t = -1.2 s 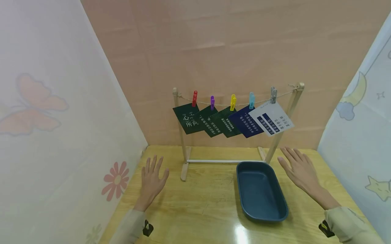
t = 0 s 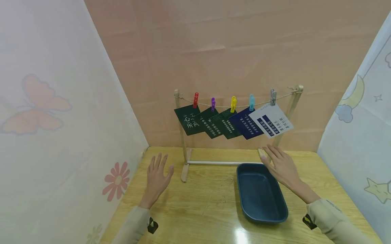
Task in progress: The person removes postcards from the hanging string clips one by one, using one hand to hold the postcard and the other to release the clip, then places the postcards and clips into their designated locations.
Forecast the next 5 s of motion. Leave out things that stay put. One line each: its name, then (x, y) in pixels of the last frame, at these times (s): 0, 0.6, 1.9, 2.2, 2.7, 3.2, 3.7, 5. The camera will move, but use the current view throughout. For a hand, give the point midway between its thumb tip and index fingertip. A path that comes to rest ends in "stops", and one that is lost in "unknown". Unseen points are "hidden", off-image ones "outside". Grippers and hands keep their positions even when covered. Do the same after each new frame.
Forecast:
left hand: (172, 162) (176, 162) (181, 159) (181, 159) (181, 158) (183, 153) (186, 151) (183, 142)
right hand: (267, 154) (258, 153) (242, 147) (239, 146) (233, 144) (228, 139) (224, 137) (205, 110)

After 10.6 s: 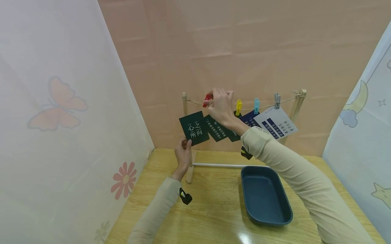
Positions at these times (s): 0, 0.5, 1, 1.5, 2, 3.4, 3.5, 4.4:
green postcard with four large characters: (194, 129) (194, 131) (194, 133) (195, 137) (197, 140) (199, 151) (199, 151) (204, 156)
red clothespin: (207, 101) (208, 104) (210, 110) (213, 117) (214, 121) (222, 132) (222, 133) (230, 145)
left hand: (193, 140) (192, 143) (192, 145) (192, 148) (194, 151) (196, 162) (196, 162) (200, 166)
right hand: (213, 98) (212, 102) (212, 111) (211, 118) (212, 121) (221, 134) (221, 135) (230, 146)

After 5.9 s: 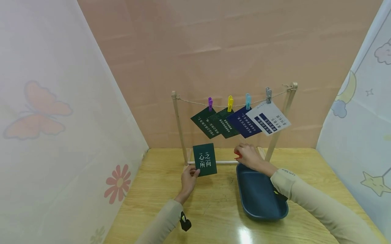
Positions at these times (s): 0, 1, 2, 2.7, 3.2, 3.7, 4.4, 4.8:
green postcard with four large characters: (205, 160) (207, 163) (211, 171) (212, 177) (213, 184) (213, 187) (213, 189) (213, 191)
red clothespin: (238, 155) (244, 161) (246, 168) (247, 172) (250, 174) stops
left hand: (201, 171) (203, 174) (207, 182) (208, 188) (209, 193) (208, 194) (209, 197) (208, 197)
right hand: (241, 158) (246, 167) (250, 172) (251, 174) (256, 176) stops

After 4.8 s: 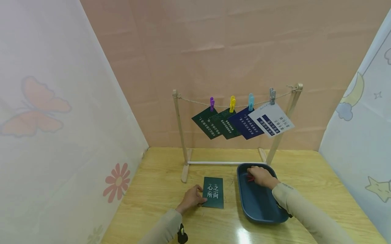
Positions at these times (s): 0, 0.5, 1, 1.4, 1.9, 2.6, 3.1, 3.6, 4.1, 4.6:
left hand: (208, 199) (207, 198) (207, 195) (213, 187) (215, 180) (215, 171) (215, 168) (214, 165) stops
right hand: (257, 179) (257, 177) (257, 175) (254, 171) (251, 169) (253, 165) (253, 161) (253, 155) (249, 150) (246, 145)

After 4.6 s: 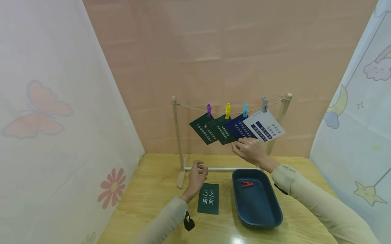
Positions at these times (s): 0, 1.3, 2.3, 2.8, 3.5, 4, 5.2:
left hand: (209, 166) (210, 161) (207, 153) (209, 150) (209, 146) stops
right hand: (241, 149) (228, 130) (212, 104) (209, 102) (211, 106) (212, 109) (210, 111)

